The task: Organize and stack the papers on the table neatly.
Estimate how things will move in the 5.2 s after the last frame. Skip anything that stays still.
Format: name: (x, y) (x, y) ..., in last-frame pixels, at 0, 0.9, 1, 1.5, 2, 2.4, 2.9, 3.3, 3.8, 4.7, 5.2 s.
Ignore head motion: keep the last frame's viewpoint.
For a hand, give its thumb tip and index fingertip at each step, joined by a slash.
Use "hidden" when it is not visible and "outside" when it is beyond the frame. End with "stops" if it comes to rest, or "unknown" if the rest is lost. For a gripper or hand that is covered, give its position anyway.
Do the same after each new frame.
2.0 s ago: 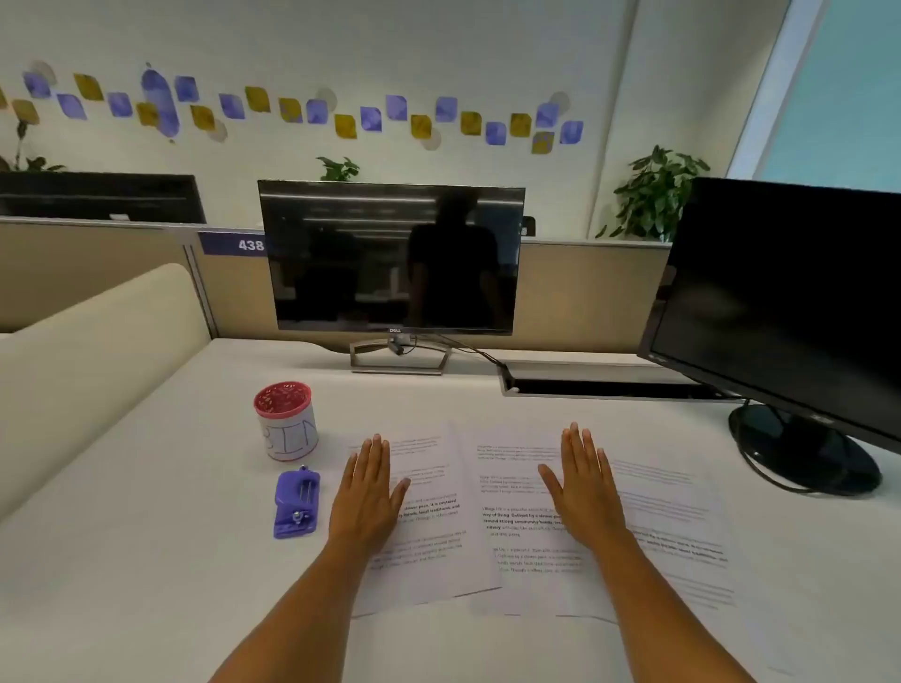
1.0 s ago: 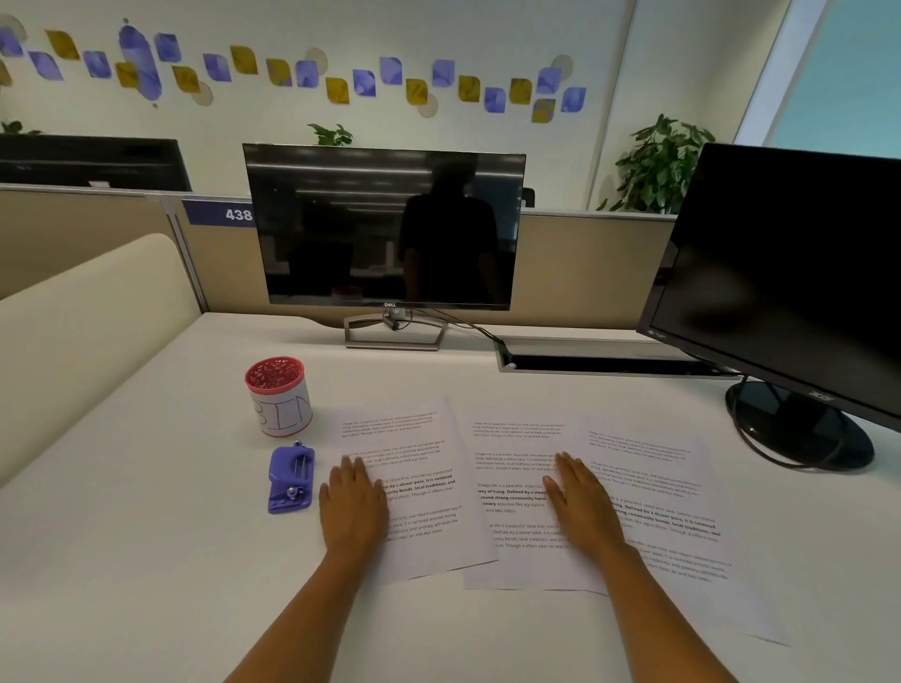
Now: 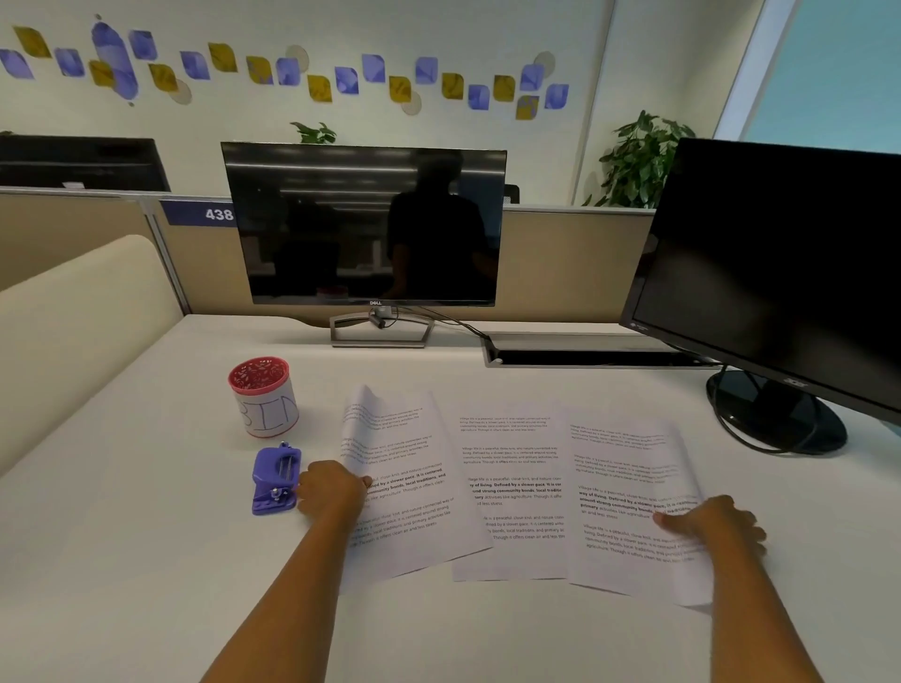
printed paper sheet: (408, 483) (409, 417) (399, 412) (447, 422) (450, 449) (432, 431) (433, 432) (427, 439) hidden hidden hidden
printed paper sheet: (636, 501) (574, 371) (529, 370) (446, 412) (450, 444) (437, 425) (437, 426) (430, 435) hidden hidden hidden
printed paper sheet: (512, 487) (512, 487) (512, 487) (512, 487) (512, 487) (512, 487) (550, 484) (582, 386) (465, 417) (458, 442) (468, 402)
left hand: (375, 482)/(329, 483) (343, 416)/(350, 409) (357, 413)/(361, 406) (388, 435)/(397, 426) (383, 441)/(386, 427) (371, 434)/(370, 419) (372, 434)/(370, 417) (367, 441)/(363, 426) (396, 435)/(400, 430) (409, 435)/(398, 419) (412, 387)/(415, 377)
right hand: (655, 522)/(723, 521) (639, 380)/(650, 357) (595, 382)/(603, 360) (509, 417)/(525, 400) (512, 421)/(517, 403) (542, 493)/(594, 481) (553, 500)/(583, 482) (648, 348)/(639, 334) (542, 409)/(546, 398) (507, 448)/(514, 429) (515, 405)/(515, 395)

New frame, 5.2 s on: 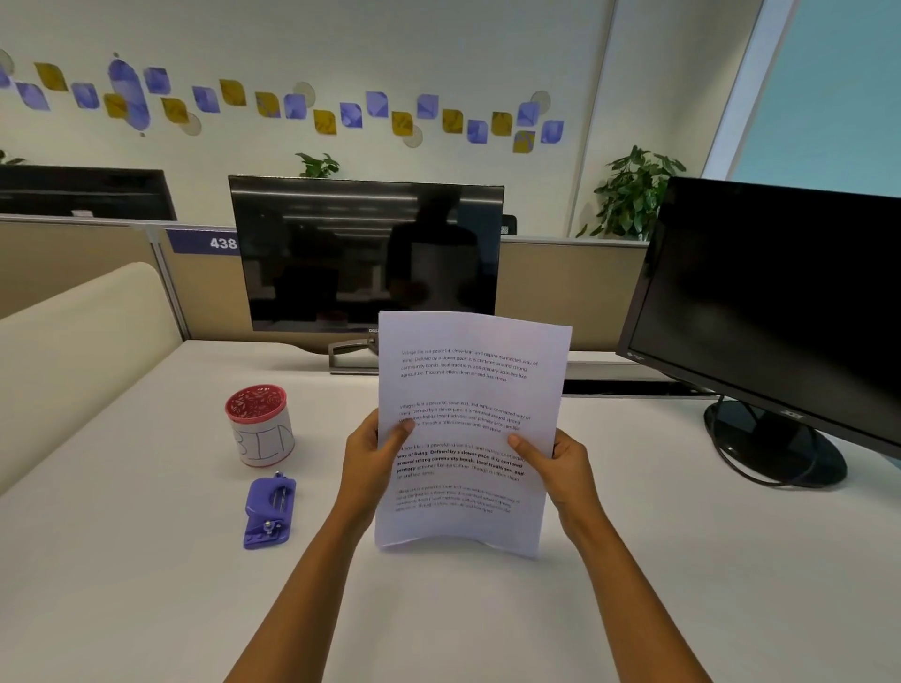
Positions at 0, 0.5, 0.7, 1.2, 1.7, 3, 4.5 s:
printed paper sheet: (466, 434) (479, 436) (462, 420) (446, 376) (479, 454) (483, 440) (500, 466)
left hand: (410, 418)/(413, 407) (416, 415)/(420, 404) (398, 397)/(403, 397) (380, 394)/(379, 374) (345, 420)/(357, 418) (400, 411)/(398, 415) (399, 417)/(401, 407)
right hand: (512, 437)/(513, 426) (519, 430)/(524, 417) (531, 429)/(531, 419) (530, 431)/(527, 409) (550, 449)/(541, 429) (553, 430)/(565, 421) (531, 436)/(523, 412)

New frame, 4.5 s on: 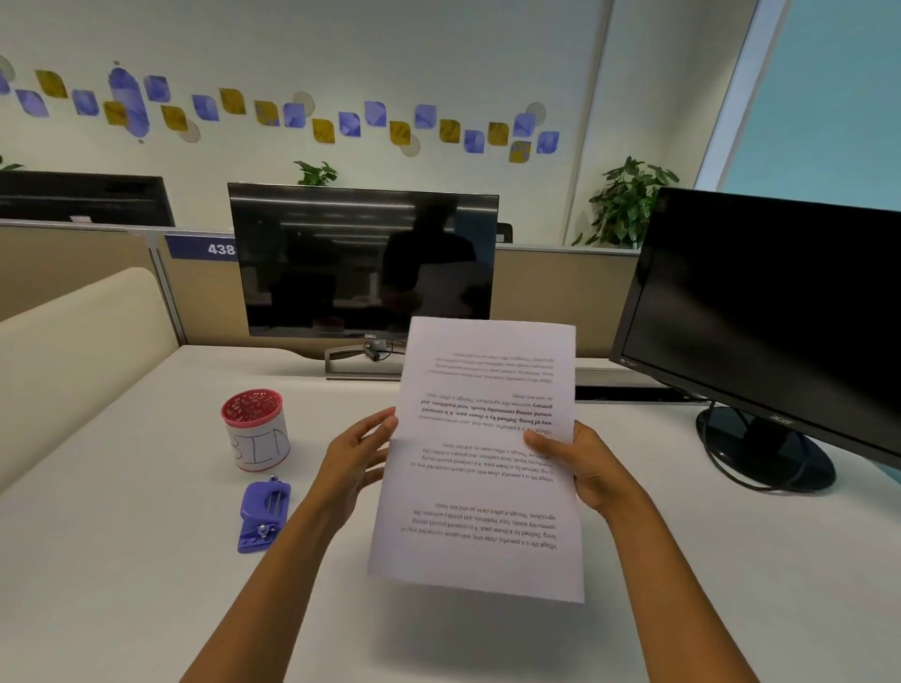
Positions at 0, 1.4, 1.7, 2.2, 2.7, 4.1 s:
printed paper sheet: (483, 453) (435, 395) (438, 382) (480, 419) (470, 405) (475, 433)
left hand: (394, 420)/(396, 411) (372, 388)/(373, 378) (375, 397)/(371, 386) (346, 409)/(336, 398) (382, 402)/(377, 396) (393, 433)/(393, 443)
right hand: (523, 439)/(516, 417) (537, 427)/(547, 420) (540, 423)/(544, 409) (554, 419)/(556, 408) (541, 410)/(553, 398) (504, 453)/(510, 451)

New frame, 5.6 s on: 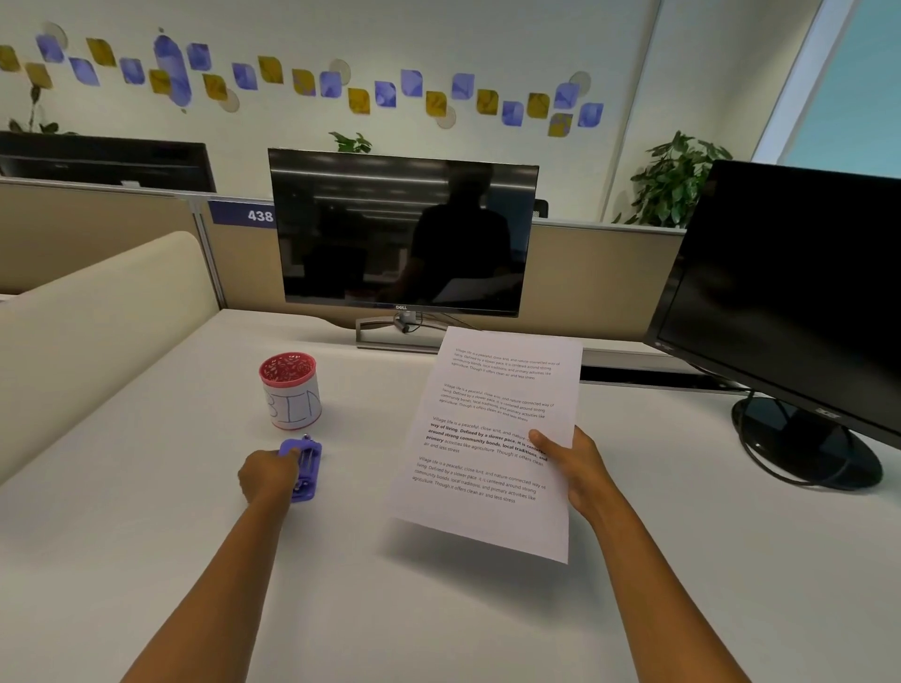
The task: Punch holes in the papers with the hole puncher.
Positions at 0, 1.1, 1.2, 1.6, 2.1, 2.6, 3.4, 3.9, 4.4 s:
purple hole puncher: (300, 469) (387, 421) (392, 420) (405, 421) (408, 420) stops
left hand: (295, 453)/(287, 467) (382, 414)/(378, 417) (388, 413)/(385, 416) (403, 414)/(401, 417) (408, 412)/(411, 407) stops
right hand: (528, 434)/(531, 417) (547, 432)/(544, 410) (547, 431)/(543, 408) (537, 426)/(540, 405) (536, 417)/(539, 402) (542, 412)/(543, 398) stops

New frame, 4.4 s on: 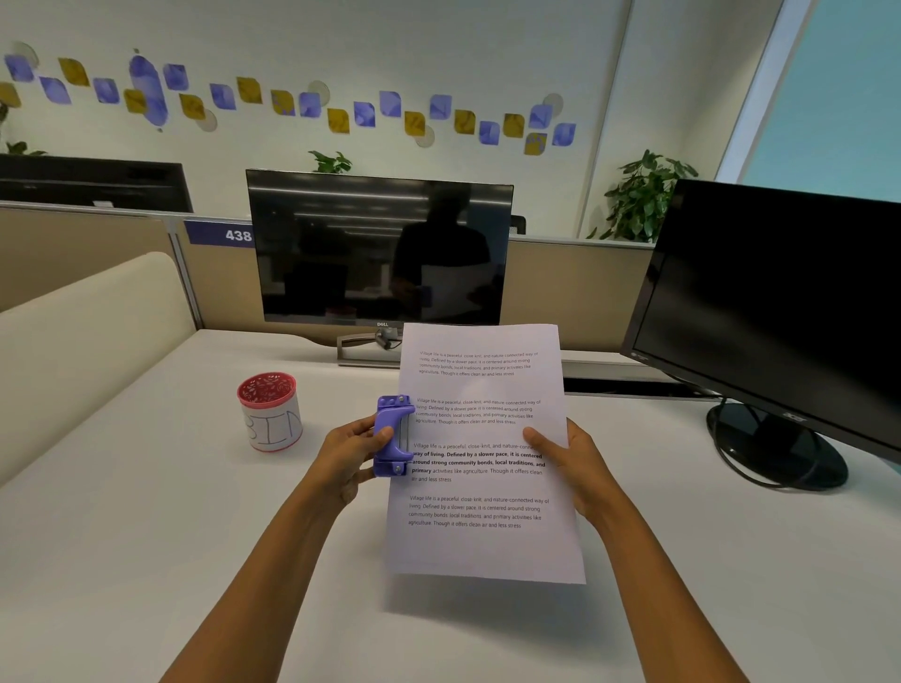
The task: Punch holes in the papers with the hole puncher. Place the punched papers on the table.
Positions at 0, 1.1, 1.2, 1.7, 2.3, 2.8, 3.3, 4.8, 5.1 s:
printed paper sheet: (483, 448) (536, 449) (543, 452) (551, 455) (550, 455) (545, 451) (529, 453) (636, 429) (643, 439)
purple hole puncher: (393, 435) (292, 471) (280, 479) (265, 500) (269, 500) (261, 501) stops
left hand: (394, 427)/(393, 419) (292, 457)/(279, 458) (279, 465)/(267, 470) (270, 483)/(255, 494) (262, 482)/(246, 485) (310, 448)/(295, 435) (449, 443)/(451, 443) (588, 466)/(577, 447) (600, 468)/(591, 451)
right hand: (525, 429)/(524, 416) (574, 431)/(572, 420) (584, 439)/(578, 421) (589, 439)/(586, 426) (588, 437)/(587, 425) (583, 436)/(582, 423) (570, 436)/(568, 423) (720, 470)/(718, 455) (726, 477)/(723, 464)

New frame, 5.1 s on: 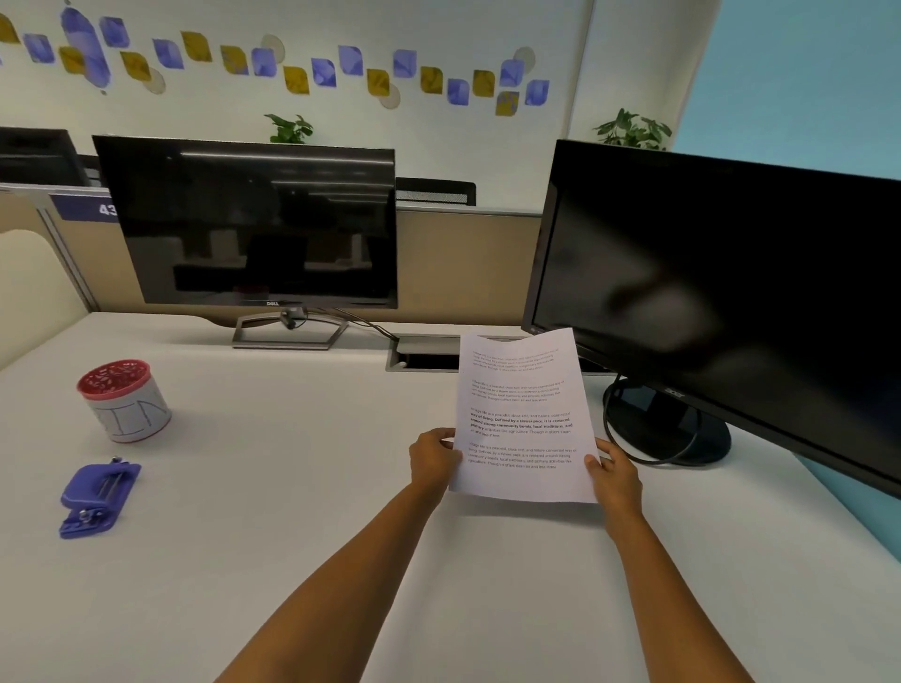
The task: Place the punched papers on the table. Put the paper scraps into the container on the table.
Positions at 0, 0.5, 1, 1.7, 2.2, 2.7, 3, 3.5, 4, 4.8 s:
printed paper sheet: (522, 418) (535, 444) (531, 447) (539, 448) stops
left hand: (458, 451)/(456, 434) (471, 470)/(477, 461) (473, 471)/(471, 464) (288, 452)/(300, 448) (210, 441)/(218, 436) (239, 423)/(245, 420) (252, 417)/(257, 415) (257, 410)/(264, 416) (250, 412)/(253, 416) (266, 415)/(267, 413)
right hand: (590, 457)/(594, 443) (604, 480)/(607, 466) (596, 485)/(599, 461) (438, 441)/(439, 438) (314, 441)/(315, 441) (267, 431)/(272, 431) (262, 425)/(271, 427) (275, 423)/(280, 425) (284, 420)/(284, 421) (283, 416)/(281, 419)

